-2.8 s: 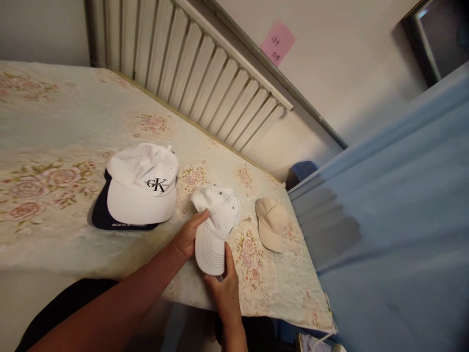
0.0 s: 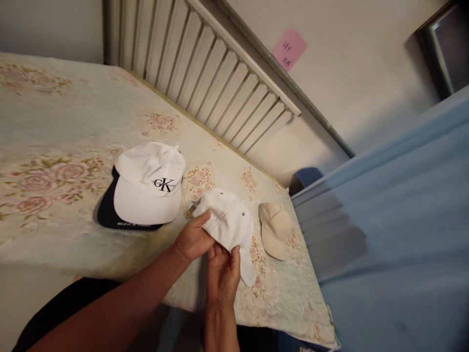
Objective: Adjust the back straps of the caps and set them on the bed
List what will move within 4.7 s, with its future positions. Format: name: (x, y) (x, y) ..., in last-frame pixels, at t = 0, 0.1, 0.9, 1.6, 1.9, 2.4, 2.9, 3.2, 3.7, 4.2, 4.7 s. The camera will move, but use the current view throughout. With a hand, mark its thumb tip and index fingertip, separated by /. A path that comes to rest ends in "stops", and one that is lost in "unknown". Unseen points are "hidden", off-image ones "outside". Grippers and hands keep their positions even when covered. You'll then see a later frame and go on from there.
white baseball cap with small navy polo logo: (229, 225) (229, 225) (236, 223) (237, 219) (234, 207) (234, 224) (239, 224) (240, 226) (242, 229) (240, 237) (235, 218)
left hand: (213, 211)/(222, 203) (215, 214)/(225, 205) (212, 207)/(215, 198) (200, 199)/(217, 198) (195, 196)/(212, 190) (210, 208)/(224, 202) (211, 209)/(223, 202) (211, 210)/(223, 203) (212, 210)/(227, 206) (218, 214)/(232, 214) (207, 204)/(219, 199)
right hand: (238, 242)/(234, 225) (238, 241)/(237, 223) (255, 235)/(256, 219) (252, 226)/(258, 211) (259, 217)/(261, 202) (253, 237)/(250, 226) (262, 246)/(259, 227) (253, 245)/(258, 231) (258, 248)/(262, 237) (265, 250)/(259, 238) (258, 222)/(255, 213)

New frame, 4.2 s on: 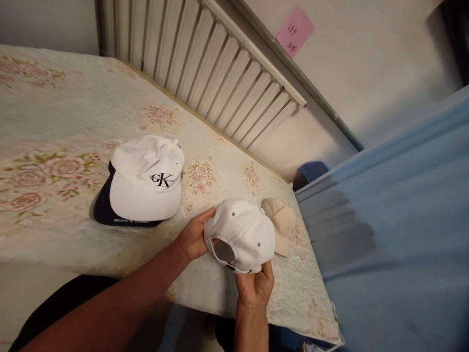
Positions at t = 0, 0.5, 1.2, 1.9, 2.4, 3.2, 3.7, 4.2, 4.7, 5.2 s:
white baseball cap with small navy polo logo: (241, 234) (236, 214) (237, 224) (248, 223) (248, 223) (247, 224) (250, 228) (248, 229) (247, 225) (243, 223)
left hand: (218, 210)/(232, 209) (207, 199)/(219, 194) (220, 209)/(234, 207) (229, 225)/(238, 223) (228, 222)/(236, 222) (230, 222)/(241, 224) (233, 228)/(243, 225) (225, 217)/(236, 214) (226, 217)/(233, 208) (221, 211)/(233, 209)
right hand: (268, 247)/(261, 234) (260, 218)/(257, 209) (246, 234)/(241, 224) (265, 237)/(263, 230) (267, 249)/(257, 238) (232, 265)/(237, 242) (242, 248)/(240, 238) (242, 248)/(243, 238) (248, 247)/(247, 238) (250, 246)/(247, 239)

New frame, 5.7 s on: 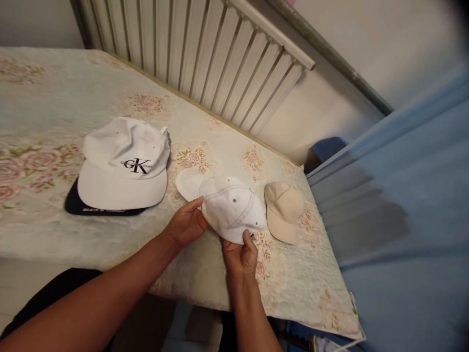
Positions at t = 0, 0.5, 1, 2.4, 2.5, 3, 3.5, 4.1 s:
white baseball cap with small navy polo logo: (226, 206) (227, 206) (229, 206) (232, 212) (233, 212) (236, 217) stops
left hand: (206, 199)/(218, 194) (208, 200)/(224, 197) (209, 201)/(221, 194) (215, 208)/(227, 202) (214, 207)/(225, 199) (219, 216)/(230, 204) (222, 220)/(235, 205) (183, 199)/(230, 199)
right hand: (246, 227)/(247, 216) (241, 235)/(241, 215) (251, 230)/(251, 213) (237, 233)/(246, 221) (240, 233)/(249, 222) (240, 234)/(249, 222) (238, 233)/(247, 218) (248, 230)/(251, 211)

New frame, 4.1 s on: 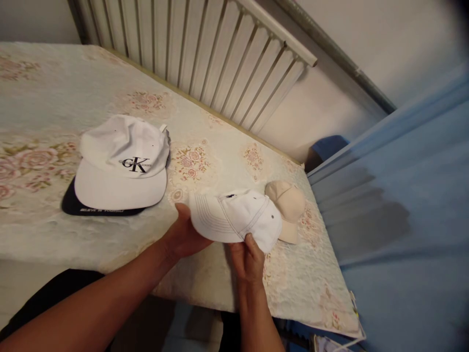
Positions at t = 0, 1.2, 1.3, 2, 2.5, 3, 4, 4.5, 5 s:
white baseball cap with small navy polo logo: (237, 218) (231, 233) (232, 231) (229, 239) (227, 241) (225, 240) (215, 216) (217, 204) (224, 218)
left hand: (183, 199)/(231, 199) (213, 211)/(230, 216) (216, 213)/(230, 208) (215, 211)/(229, 214) (214, 217)/(227, 211) (214, 210)/(231, 210) (202, 196)/(213, 192) (203, 196)/(212, 189) (214, 209)/(224, 205)
right hand: (249, 230)/(252, 211) (254, 228)/(250, 221) (253, 229)/(249, 221) (249, 230)/(247, 220) (246, 228)/(242, 220) (242, 226)/(240, 217) (231, 235)/(229, 229) (246, 229)/(238, 220) (213, 257)/(220, 238)

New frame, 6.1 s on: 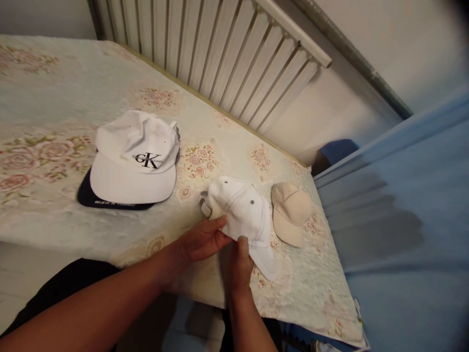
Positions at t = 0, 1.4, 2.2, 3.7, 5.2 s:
white baseball cap with small navy polo logo: (241, 217) (254, 222) (253, 219) (232, 184) (247, 205)
left hand: (228, 218)/(237, 210) (224, 209)/(228, 199) (223, 208)/(226, 199) (211, 194)/(221, 178) (218, 199)/(229, 194)
right hand: (241, 239)/(247, 225) (266, 240)/(272, 225) (258, 227)/(270, 212) (252, 188)/(255, 171) (265, 232)/(261, 222)

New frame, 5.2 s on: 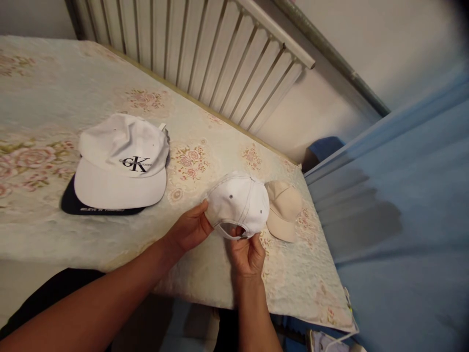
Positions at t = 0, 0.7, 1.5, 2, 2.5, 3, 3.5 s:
white baseball cap with small navy polo logo: (238, 204) (239, 208) (238, 208) (234, 213) (234, 218) (234, 222) (232, 223)
left hand: (209, 200)/(221, 195) (214, 205)/(223, 205) (209, 203)/(215, 200) (208, 204)/(218, 201) (215, 208)/(225, 204) (215, 207)/(227, 208) (211, 202)/(225, 203)
right hand: (256, 230)/(253, 220) (239, 244)/(238, 240) (246, 240)/(244, 233) (255, 226)/(253, 216) (252, 226)/(248, 220) stops

